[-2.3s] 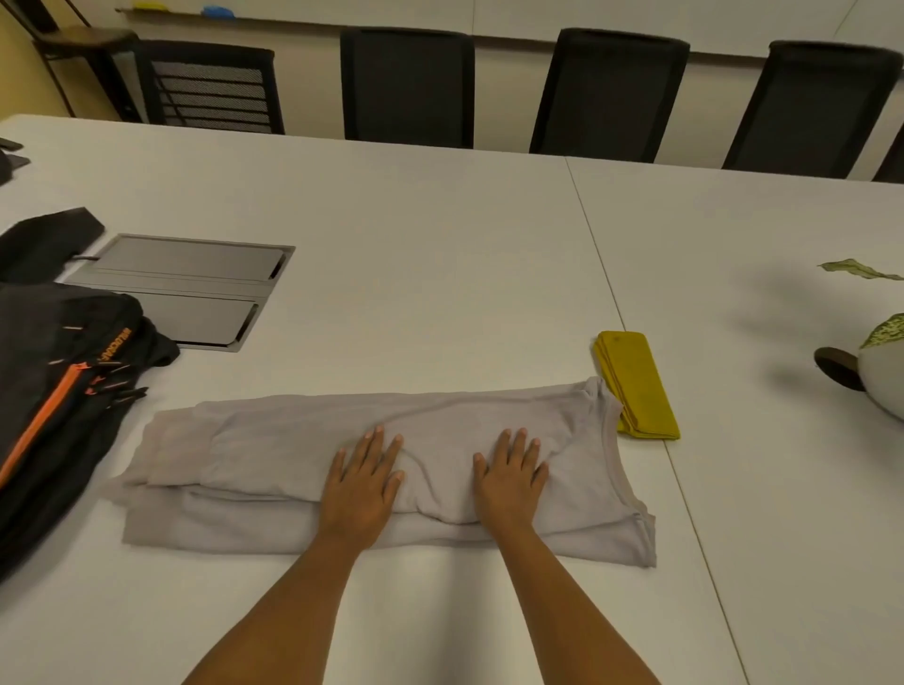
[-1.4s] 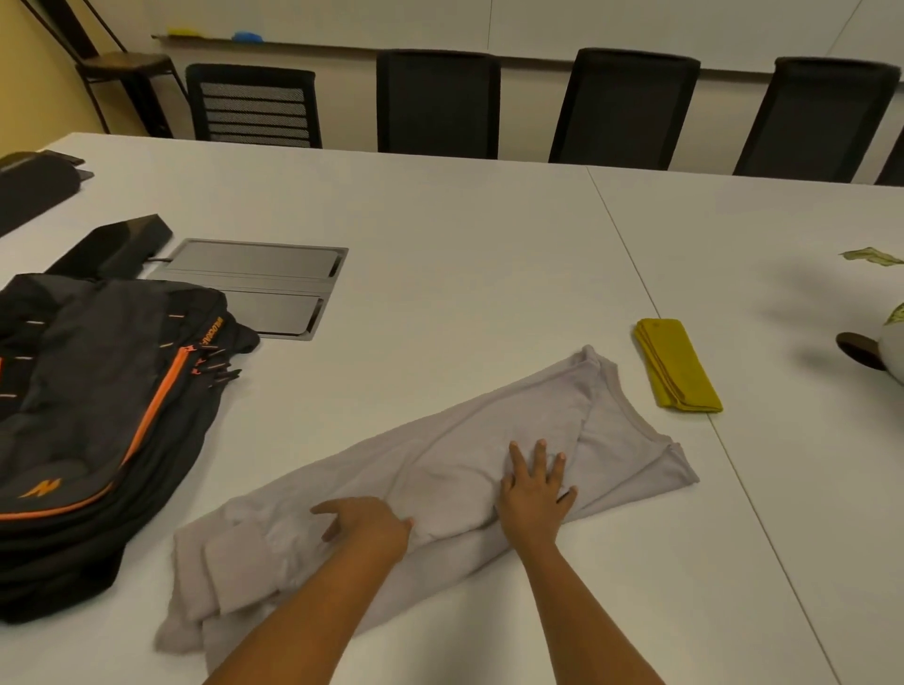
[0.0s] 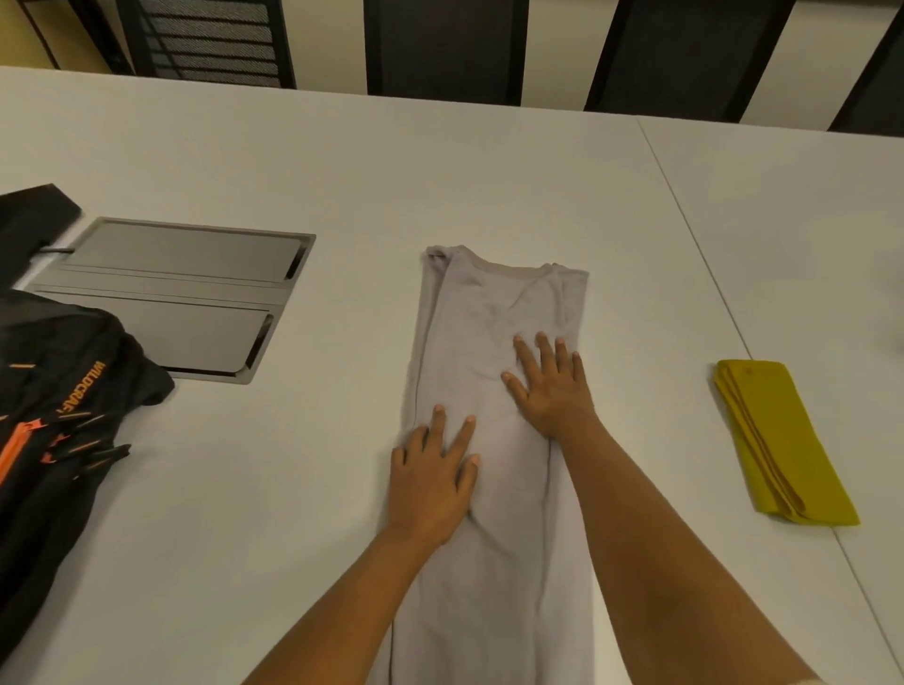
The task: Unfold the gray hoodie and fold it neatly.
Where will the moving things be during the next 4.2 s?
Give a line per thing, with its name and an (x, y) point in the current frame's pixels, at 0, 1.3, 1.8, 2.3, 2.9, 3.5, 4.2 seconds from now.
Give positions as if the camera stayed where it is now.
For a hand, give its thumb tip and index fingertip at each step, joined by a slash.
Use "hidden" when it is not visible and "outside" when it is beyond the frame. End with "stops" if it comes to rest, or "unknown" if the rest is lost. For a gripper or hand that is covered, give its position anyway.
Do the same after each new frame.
gray hoodie: (494, 473) (482, 627) (481, 609) (485, 614) outside (505, 452) (500, 412)
left hand: (476, 459)/(472, 409) outside outside outside outside/(508, 635) (469, 283)/(468, 261) (482, 315)/(481, 291)
right hand: (508, 372)/(524, 335) outside/(506, 681) outside outside outside/(538, 649) (556, 304)/(550, 282) (522, 312)/(527, 281)

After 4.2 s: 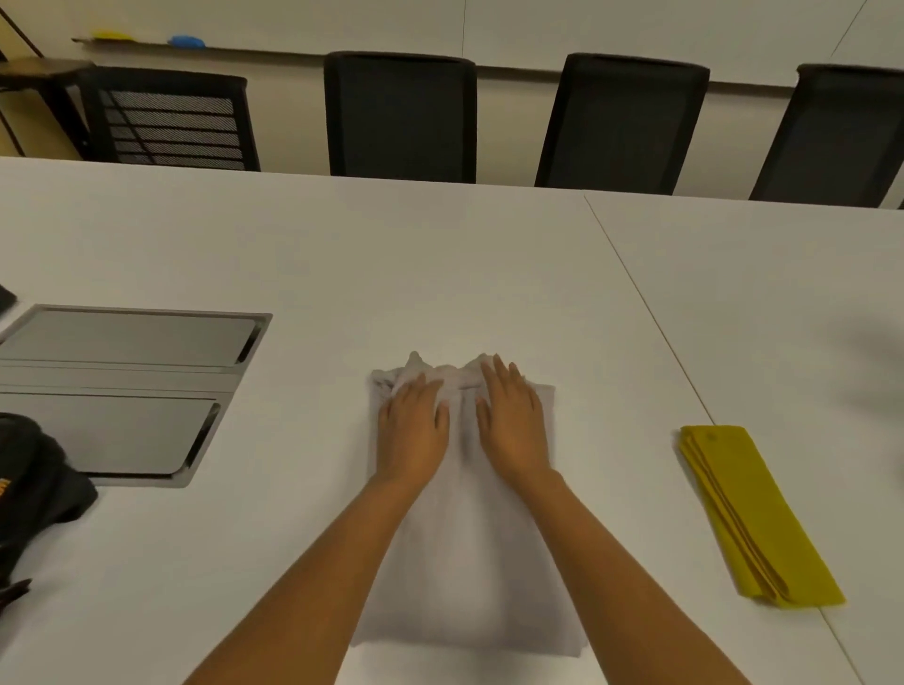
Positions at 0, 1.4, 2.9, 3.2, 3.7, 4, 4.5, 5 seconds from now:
gray hoodie: (465, 501) (461, 575) (463, 560) (458, 569) (461, 583) (457, 603) outside (479, 576)
left hand: (440, 398)/(439, 371) outside/(452, 621) (426, 454)/(422, 407) (434, 631)/(432, 534) outside/(472, 650) outside/(492, 638) (414, 684)/(407, 581) (378, 477)/(401, 442)
right hand: (481, 392)/(485, 358) (465, 663)/(467, 589) (487, 456)/(479, 415) (494, 593)/(474, 527) outside/(478, 634) outside/(540, 648) (591, 675)/(600, 614) (550, 482)/(561, 461)

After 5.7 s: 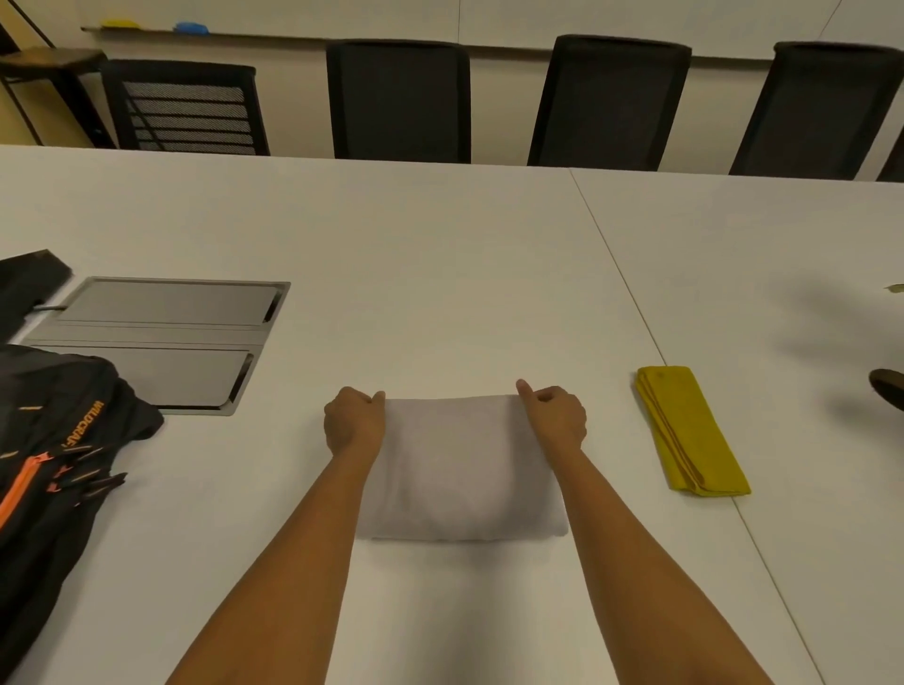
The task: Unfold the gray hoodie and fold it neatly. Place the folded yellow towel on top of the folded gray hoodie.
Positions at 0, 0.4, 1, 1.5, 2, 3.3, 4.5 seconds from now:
gray hoodie: (459, 468) (458, 467) (456, 476) (466, 463) (469, 504) (476, 500) (475, 530)
left hand: (376, 392)/(372, 413) (357, 398)/(357, 388) (439, 451)/(428, 427) (452, 440)/(445, 397) (404, 431)/(407, 435) (467, 494)/(438, 446) (696, 425)/(669, 403)
right hand: (524, 382)/(531, 401) (542, 396)/(541, 408) (459, 452)/(441, 419) (465, 445)/(470, 421) (486, 453)/(495, 457) (479, 486)/(475, 437) (700, 431)/(705, 409)

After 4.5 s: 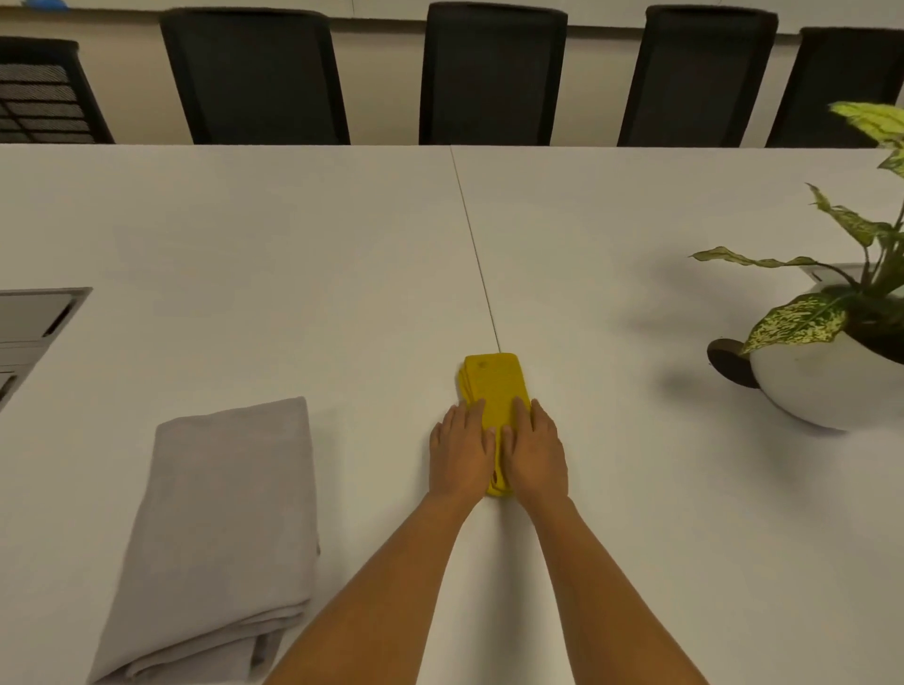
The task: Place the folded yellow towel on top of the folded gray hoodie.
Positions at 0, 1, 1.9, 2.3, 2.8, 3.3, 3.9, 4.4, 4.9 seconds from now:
gray hoodie: (223, 537) (223, 537) (223, 537) (223, 537) (223, 537) (217, 572) (113, 661) outside outside
folded yellow towel: (494, 419) (400, 403) (190, 487) (196, 492) (214, 494) (233, 498) (126, 589) outside outside
left hand: (492, 419)/(480, 394) (371, 388)/(369, 392) (145, 478)/(133, 432) (161, 482)/(152, 442) (188, 462)/(193, 423) (208, 479)/(209, 437) (92, 575)/(94, 521) outside outside
right hand: (509, 423)/(523, 397) (419, 383)/(414, 350) (208, 474)/(207, 432) (189, 472)/(196, 447) (199, 457)/(237, 418) (222, 478)/(240, 433) (96, 574)/(123, 512) outside outside

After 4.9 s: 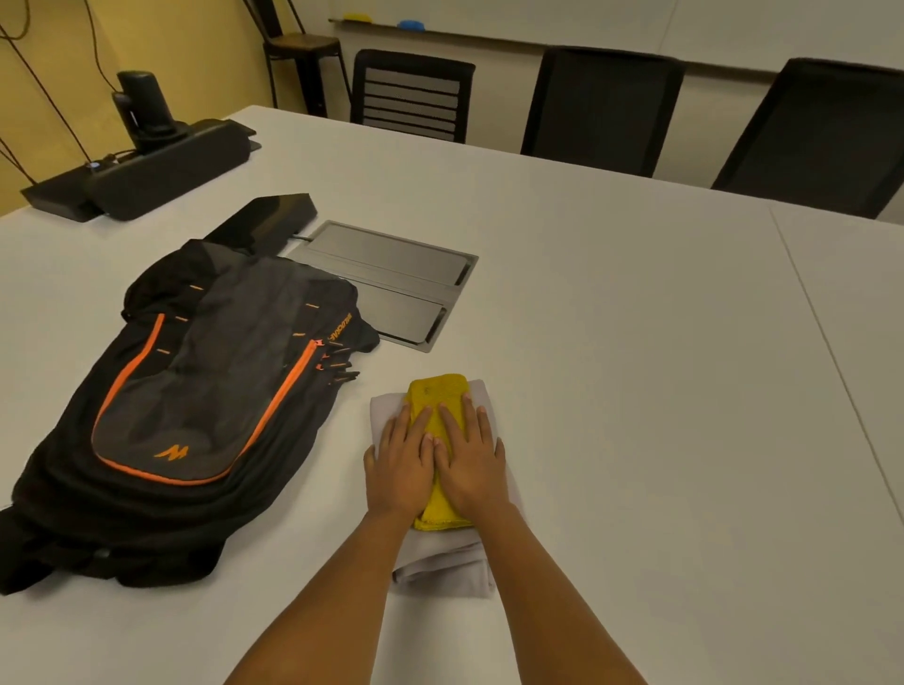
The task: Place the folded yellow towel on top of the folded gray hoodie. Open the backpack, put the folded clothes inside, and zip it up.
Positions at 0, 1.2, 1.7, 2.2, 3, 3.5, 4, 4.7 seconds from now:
gray hoodie: (439, 494) (416, 432) (415, 431) (420, 413) stops
folded yellow towel: (441, 451) (426, 385) (425, 381) stops
black and orange backpack: (202, 395) (202, 395) (202, 395) (202, 395) (221, 399) (220, 399) (186, 438) (184, 426)
left hand: (428, 434)/(425, 403) (414, 364)/(418, 340) (396, 397)/(387, 368) (350, 424)/(359, 392) (197, 400)/(199, 377) (200, 403)/(198, 394) (176, 384)/(171, 413) (238, 396)/(232, 364)
right hand: (437, 432)/(444, 399) (416, 359)/(434, 339) (413, 393)/(440, 368) (390, 434)/(400, 420) (257, 411)/(303, 372) (277, 395)/(301, 357) (263, 408)/(281, 371) (261, 401)/(276, 366)

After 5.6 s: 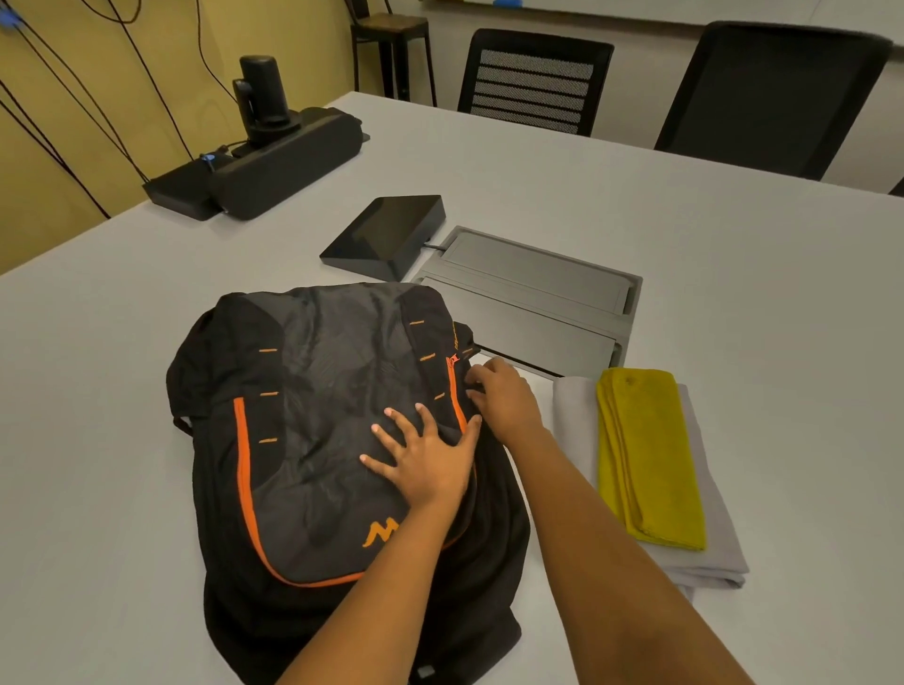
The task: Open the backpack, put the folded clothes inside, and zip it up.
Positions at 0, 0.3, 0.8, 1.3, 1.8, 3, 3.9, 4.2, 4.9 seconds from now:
black and orange backpack: (350, 473) (346, 473) (347, 474) (351, 475) (350, 478) (340, 499) (333, 516) (336, 519) (326, 527)
left hand: (475, 415)/(416, 400) (437, 415)/(418, 404) (431, 412)/(420, 409) (444, 414)/(422, 410) (482, 456)/(453, 468) (475, 551)/(478, 564) (423, 600)/(423, 599) (346, 633)/(351, 658) (286, 641)/(294, 663)
right hand: (471, 383)/(469, 373) (483, 366)/(480, 377) (472, 395)/(468, 394) (493, 463)/(487, 464) (498, 476)/(486, 462) (513, 548)/(499, 533) (481, 528)/(471, 493) (477, 528)/(469, 492) (374, 601)/(369, 582)

